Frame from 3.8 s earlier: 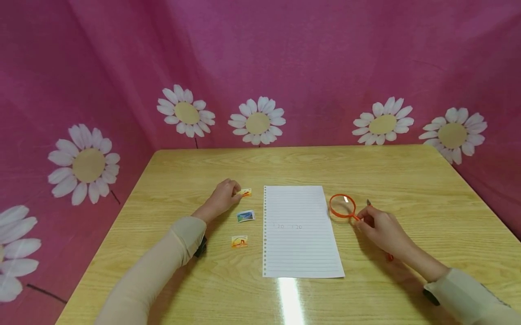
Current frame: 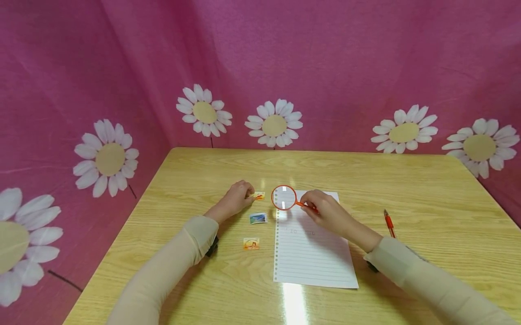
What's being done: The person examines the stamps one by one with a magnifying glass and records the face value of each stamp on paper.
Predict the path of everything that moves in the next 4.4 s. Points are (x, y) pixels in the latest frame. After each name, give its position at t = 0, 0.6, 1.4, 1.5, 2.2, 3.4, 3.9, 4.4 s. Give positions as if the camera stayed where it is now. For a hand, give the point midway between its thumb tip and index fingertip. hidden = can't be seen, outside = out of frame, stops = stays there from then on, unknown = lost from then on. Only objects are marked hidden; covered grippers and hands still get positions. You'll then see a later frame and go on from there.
orange magnifying glass: (296, 202) (285, 200) (280, 201) (280, 201) (280, 201) (300, 202) (310, 203) (326, 205)
right hand: (304, 205) (293, 202) (288, 203) (288, 203) (288, 203) (308, 203) (318, 205) (333, 207)

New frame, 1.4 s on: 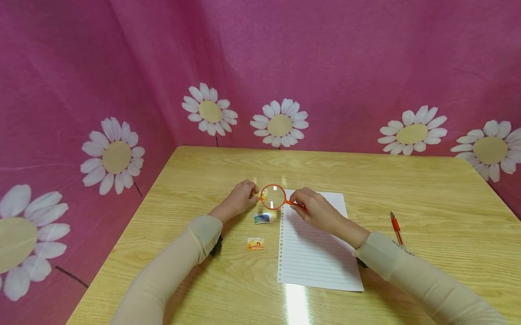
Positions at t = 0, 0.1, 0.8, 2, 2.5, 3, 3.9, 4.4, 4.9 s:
orange magnifying glass: (285, 201) (285, 201) (285, 202) (305, 203) (316, 204) (332, 206) (359, 212) (371, 216) (378, 218)
right hand: (293, 203) (293, 203) (293, 203) (313, 204) (324, 206) (339, 208) (364, 217) (375, 222) (381, 222)

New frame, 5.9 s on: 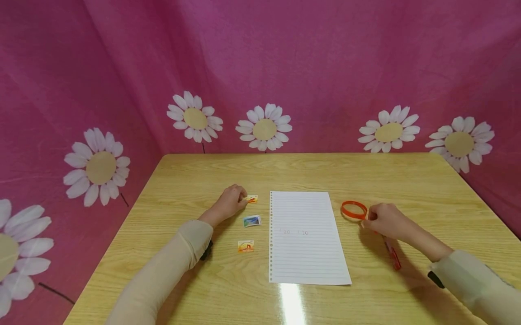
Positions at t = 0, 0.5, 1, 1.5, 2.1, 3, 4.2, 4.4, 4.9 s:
red pen: (388, 241) (388, 241) (388, 241) (388, 241) (388, 241) (387, 238) (390, 239) (387, 230) (415, 206)
left hand: (251, 198) (251, 197) (252, 198) (256, 196) (268, 233) (276, 266) stops
right hand: (364, 223) (360, 231) (357, 233) (370, 220) (374, 217) (375, 214) (385, 216) (382, 212) (373, 210)

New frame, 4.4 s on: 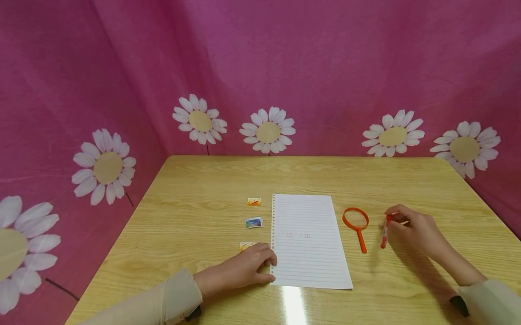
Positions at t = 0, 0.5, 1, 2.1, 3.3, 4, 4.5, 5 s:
red pen: (386, 231) (410, 207) (409, 223) (364, 224) (355, 227) stops
right hand: (385, 216) (376, 214) (371, 222) (337, 228) (330, 230) stops

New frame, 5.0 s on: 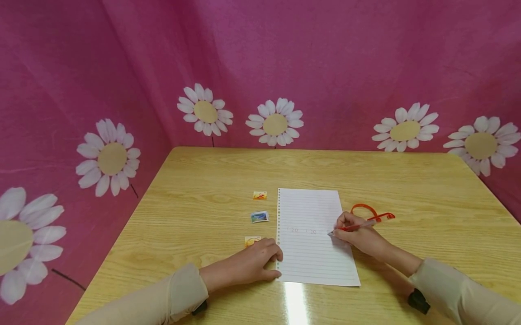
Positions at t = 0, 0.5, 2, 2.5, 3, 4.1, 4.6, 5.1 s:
red pen: (364, 225) (363, 225) (366, 223) (366, 223) (366, 223) (370, 220) (374, 219) (387, 220)
right hand: (336, 229) (337, 227) (339, 228) (338, 228) (339, 227) (341, 223) (343, 222) (354, 220)

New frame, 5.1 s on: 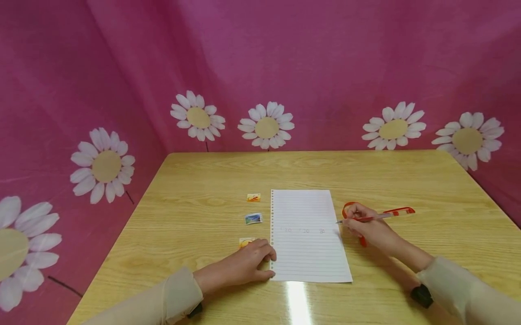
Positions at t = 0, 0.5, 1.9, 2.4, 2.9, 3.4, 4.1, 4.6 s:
red pen: (376, 217) (392, 216) (425, 217) (426, 216) (406, 234) (401, 235) (392, 243) (390, 241)
right hand: (345, 218) (358, 215) (388, 210) (388, 210) (391, 210) (387, 208) (377, 214) (377, 216)

